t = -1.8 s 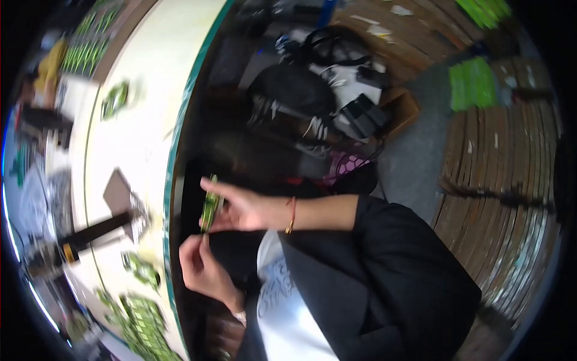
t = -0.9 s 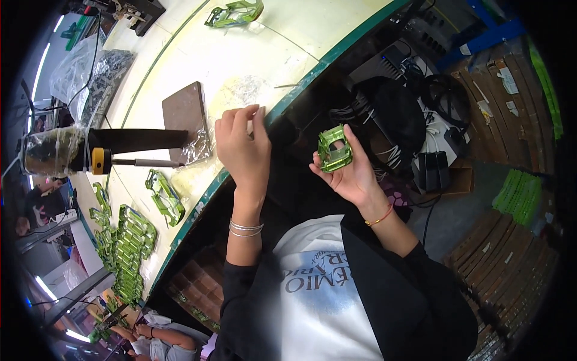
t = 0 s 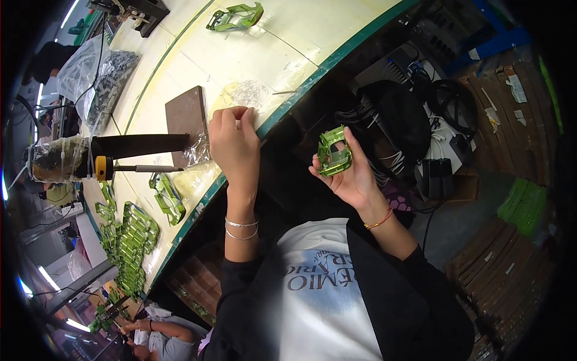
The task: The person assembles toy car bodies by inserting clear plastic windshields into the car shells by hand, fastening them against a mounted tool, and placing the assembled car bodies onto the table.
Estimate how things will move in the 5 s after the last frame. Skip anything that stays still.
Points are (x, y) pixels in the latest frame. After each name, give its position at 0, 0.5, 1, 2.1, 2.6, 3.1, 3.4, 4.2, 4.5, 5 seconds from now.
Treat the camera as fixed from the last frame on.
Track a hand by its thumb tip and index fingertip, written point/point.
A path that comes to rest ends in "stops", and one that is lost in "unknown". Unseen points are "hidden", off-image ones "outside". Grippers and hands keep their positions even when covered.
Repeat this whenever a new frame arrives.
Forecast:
green toy car shell: (334, 152) (334, 154) (331, 156) (325, 164) (327, 161) (312, 172) (297, 182) (297, 193) (293, 196) (289, 198)
left hand: (251, 114)/(246, 115) (257, 108)/(252, 109) (255, 98)/(252, 96) (289, 183)/(295, 176) (291, 174)/(292, 167) (272, 189)/(272, 180) (256, 212)/(257, 207) (264, 220)/(263, 220) (273, 225)/(270, 225) (279, 226)/(273, 224)
right hand: (352, 131)/(328, 139) (351, 132)/(327, 140) (345, 135)/(322, 146) (337, 140)/(321, 150) (342, 141)/(321, 152) (327, 148)/(307, 162) (311, 159)/(297, 169) (313, 167)/(295, 177) (311, 169)/(292, 181) (306, 174)/(293, 181)

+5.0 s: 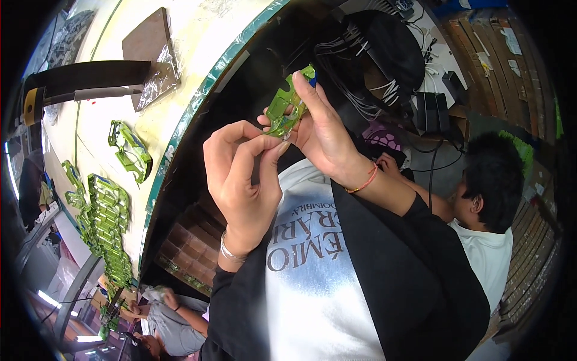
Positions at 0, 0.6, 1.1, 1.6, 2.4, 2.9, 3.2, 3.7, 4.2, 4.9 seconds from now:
green toy car shell: (288, 105) (292, 98) (278, 108) (147, 202) (112, 173) stops
green toy car shell: outside outside outside outside outside outside outside (229, 74) (204, 155) (203, 181)
left hand: (276, 148)/(270, 143) (280, 138)/(266, 132) (286, 135)/(267, 113) (194, 229)/(171, 235) (136, 182)/(126, 182) (140, 211)/(130, 212) (193, 187)/(180, 187) (230, 151)/(164, 115) (202, 218)/(163, 147) (186, 226)/(157, 167)
right hand: (306, 77)/(287, 90) (298, 79)/(294, 78) (290, 80)/(277, 92) (222, 164)/(211, 147) (243, 7)/(233, 7) outside outside (283, 87)/(249, 46) (249, 190)/(236, 96) (232, 207)/(208, 146)

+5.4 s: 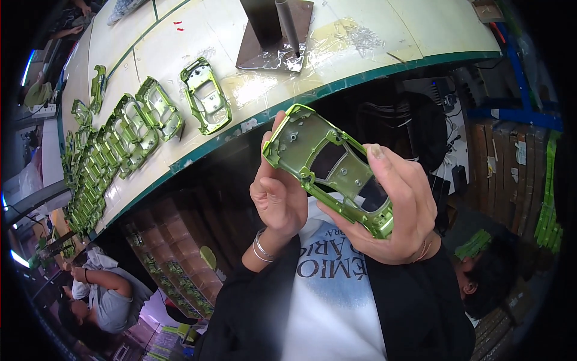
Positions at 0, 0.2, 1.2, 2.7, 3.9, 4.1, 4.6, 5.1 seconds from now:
green toy car shell: (328, 170) (326, 174) (342, 146) (338, 76) (343, 67) (345, 69) (336, 63) (343, 63)
left hand: (263, 186)/(265, 124) (251, 187)/(268, 132) (264, 182)/(258, 126) (289, 125)/(265, 77) (309, 122)/(281, 72) (311, 102)/(283, 67) unknown
right hand: (332, 197)/(374, 143) (331, 198)/(377, 150) (340, 177)/(366, 116) (343, 109)/(349, 55) (360, 99)/(357, 50) (361, 98)/(356, 51) (342, 94)/(357, 40) (349, 93)/(364, 38)

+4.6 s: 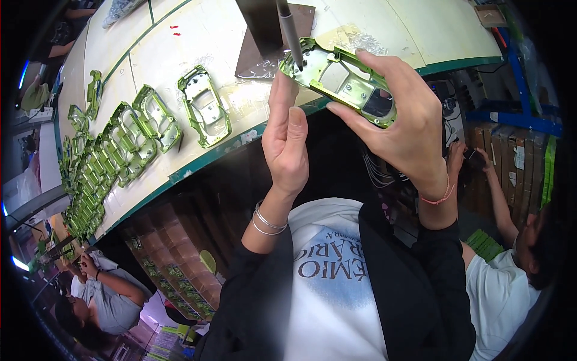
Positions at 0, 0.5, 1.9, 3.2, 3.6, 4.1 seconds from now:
green toy car shell: (340, 81) (345, 80) (348, 81) (348, 81) (353, 79) outside
right hand: (343, 107)/(360, 54) (351, 107)/(368, 53) (352, 105)/(373, 55) (352, 104)/(373, 53) (355, 107)/(375, 60) outside

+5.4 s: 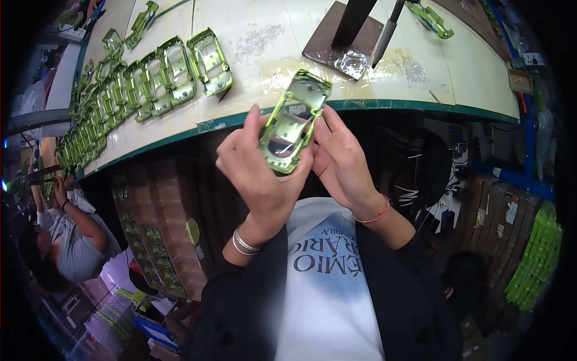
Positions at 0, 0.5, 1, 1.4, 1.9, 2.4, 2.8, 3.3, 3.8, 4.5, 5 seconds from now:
green toy car shell: (295, 122) (313, 159) (339, 194) (346, 177) (364, 143) (381, 106) (388, 99) (394, 100) (398, 100) (399, 100) (391, 90)
left hand: (301, 147)/(257, 108) (275, 164)/(262, 127) (323, 199)/(310, 148) (330, 169)/(320, 131) (340, 137)/(328, 102) (354, 103)/(336, 74) (360, 96)/(343, 66) (366, 95)/(347, 67) (369, 95)/(351, 67) (366, 94)/(351, 66) (376, 87)/(357, 57)
right hand: (318, 121)/(303, 102) (342, 136)/(299, 139) (355, 166)/(316, 182) (351, 164)/(325, 146) (370, 142)/(359, 114) (387, 103)/(377, 95) (393, 95)/(386, 96) (396, 95)/(388, 96) (395, 98)/(389, 88) (399, 95)/(394, 101) (408, 85)/(407, 78)

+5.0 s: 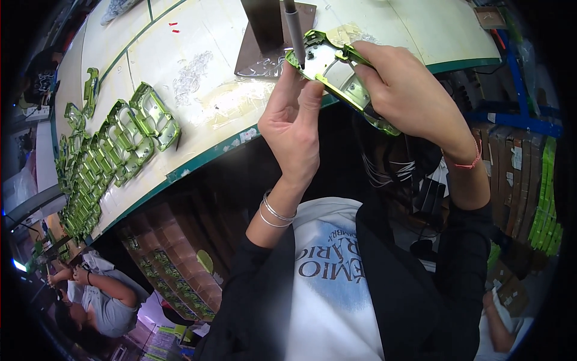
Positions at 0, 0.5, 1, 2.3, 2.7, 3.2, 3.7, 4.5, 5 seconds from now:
green toy car shell: (156, 116) (156, 116) (156, 116) (156, 116) (156, 116) (156, 116) (156, 116) (149, 109) (259, 189)
green toy car shell: (339, 79) (344, 80) (346, 81) (345, 84) (341, 81) (375, 25) outside stops
left hand: (318, 85)/(291, 56) (332, 93)/(294, 60) (333, 91)/(297, 59) (332, 93)/(298, 59) (322, 93)/(292, 60) (284, 155)/(261, 124) (198, 157)/(178, 145) (167, 115)/(131, 121) (264, 214)/(219, 168)
right hand: (358, 68)/(355, 59) (362, 67)/(358, 57) (364, 72)/(357, 58) (365, 74)/(357, 60) (361, 75)/(360, 65) (385, 22)/(387, 21) outside (338, 144)/(328, 137) (272, 198)/(251, 150)

